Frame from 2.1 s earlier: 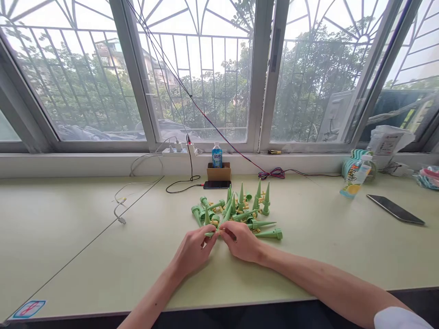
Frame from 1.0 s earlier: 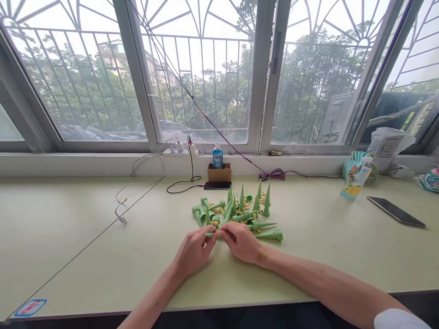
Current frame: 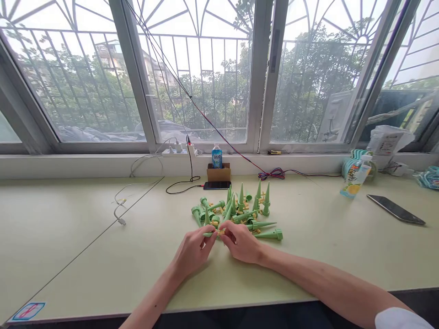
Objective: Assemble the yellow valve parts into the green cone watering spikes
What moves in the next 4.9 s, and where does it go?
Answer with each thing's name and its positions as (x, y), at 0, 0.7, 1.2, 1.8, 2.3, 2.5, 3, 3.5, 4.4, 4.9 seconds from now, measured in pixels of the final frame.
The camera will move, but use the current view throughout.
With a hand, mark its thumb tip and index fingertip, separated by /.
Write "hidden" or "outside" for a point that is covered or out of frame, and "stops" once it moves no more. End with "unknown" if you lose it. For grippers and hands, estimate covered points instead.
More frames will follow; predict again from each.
right hand: (222, 236)/(219, 235) (222, 233)/(225, 242) (221, 234)/(220, 237) (220, 235)/(224, 242) (220, 236)/(225, 244) (219, 237)/(223, 244) (220, 237)/(220, 243) stops

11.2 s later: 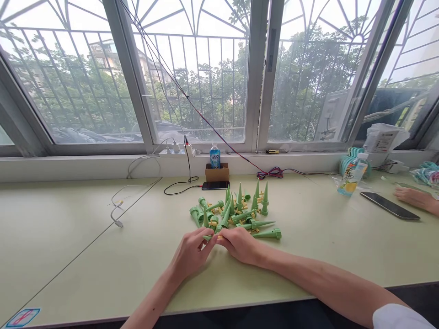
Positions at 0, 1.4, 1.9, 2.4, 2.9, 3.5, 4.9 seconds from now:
green cone watering spike: (209, 239) (207, 232) (216, 236) (222, 239) (259, 206) (266, 212) (266, 211)
yellow valve part: (219, 238) (221, 233) (220, 230) (221, 234) (270, 210) hidden hidden
left hand: (215, 236)/(213, 243) (211, 224)/(217, 230) (218, 239)/(208, 249) (222, 246)/(219, 249) (224, 243)/(222, 244) (224, 243)/(221, 249) (224, 242)/(217, 253)
right hand: (216, 241)/(222, 245) (221, 238)/(219, 237) (222, 235)/(219, 232) (221, 238)/(221, 241) (268, 192)/(271, 197) (270, 205)/(273, 208) (269, 235)/(273, 237)

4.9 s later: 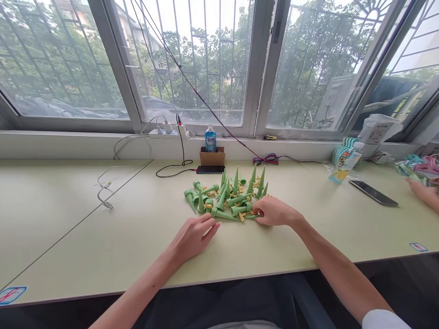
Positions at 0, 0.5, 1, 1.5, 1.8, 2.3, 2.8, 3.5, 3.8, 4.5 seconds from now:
green cone watering spike: (257, 217) (244, 212) (220, 221) (217, 222) (217, 222) (211, 216) (207, 213) stops
yellow valve part: (242, 218) (242, 218) (242, 218) (242, 218) (242, 218) (242, 217) (216, 218) stops
left hand: (217, 224)/(210, 234) (217, 224)/(214, 231) (217, 227)/(214, 230) (216, 226)/(215, 228) (216, 226)/(215, 228) (213, 219)/(215, 221) (209, 214)/(213, 211) (208, 216)/(216, 210) (208, 216)/(215, 211) (209, 217)/(215, 215)
right hand: (261, 217)/(264, 219) (242, 209)/(248, 212) (229, 220)/(227, 218) (253, 209)/(261, 214) (256, 211)/(259, 216) (245, 214)/(250, 217) (220, 224)/(221, 227) (220, 223)/(224, 225) (220, 218)/(221, 223) (220, 214)/(221, 222)

